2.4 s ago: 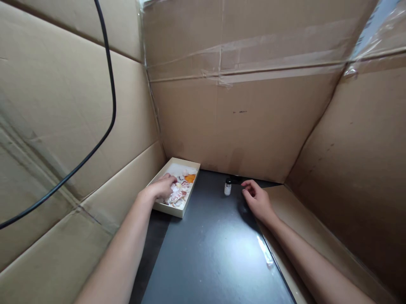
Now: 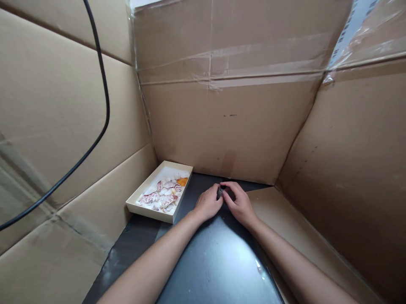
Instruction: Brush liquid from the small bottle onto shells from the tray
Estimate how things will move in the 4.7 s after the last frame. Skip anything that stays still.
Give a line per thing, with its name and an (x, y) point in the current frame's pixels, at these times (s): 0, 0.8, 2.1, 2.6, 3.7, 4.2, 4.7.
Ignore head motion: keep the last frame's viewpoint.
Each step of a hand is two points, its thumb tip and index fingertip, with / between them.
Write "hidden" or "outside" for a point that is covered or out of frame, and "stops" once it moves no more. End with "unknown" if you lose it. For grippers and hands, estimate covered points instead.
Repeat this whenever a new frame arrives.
small glass bottle: (219, 193) (221, 197) (220, 192) (222, 194) (218, 189) (219, 184) (219, 185)
black bottle cap with brush: (222, 187) (227, 189) (238, 185) (236, 187) (241, 184) stops
right hand: (225, 191)/(220, 185) (233, 184)/(232, 180) (236, 182)/(236, 181) (234, 184)/(236, 182) (238, 181)/(239, 181) stops

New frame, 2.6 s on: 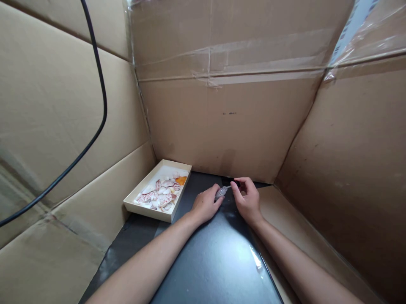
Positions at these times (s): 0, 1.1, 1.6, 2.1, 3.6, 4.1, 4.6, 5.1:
small glass bottle: (221, 193) (217, 188) stops
black bottle cap with brush: (235, 186) (240, 184) (240, 184) (240, 184) hidden hidden (351, 173) (243, 211)
small white shell: hidden hidden hidden hidden hidden hidden (231, 219) (221, 208)
left hand: (223, 198)/(220, 194) (219, 193)/(217, 190) (220, 187)/(218, 188) (220, 190)/(217, 187) unknown

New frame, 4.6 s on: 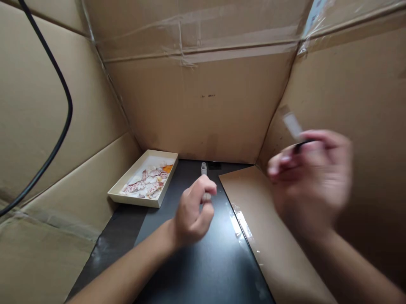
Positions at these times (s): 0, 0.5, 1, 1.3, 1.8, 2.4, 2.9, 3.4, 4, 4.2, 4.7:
black bottle cap with brush: (301, 144) (223, 190) (222, 190) (220, 191) stops
small white shell: (207, 197) (204, 190) stops
left hand: (211, 193)/(212, 193) (210, 191)/(206, 188) (209, 190)/(208, 188) (207, 190)/(204, 187) (207, 190)/(207, 188) (206, 191)/(207, 185) (207, 190)/(207, 187) stops
right hand: (281, 156)/(276, 150) (221, 191)/(220, 191) (219, 194)/(217, 193) (218, 196)/(215, 194) stops

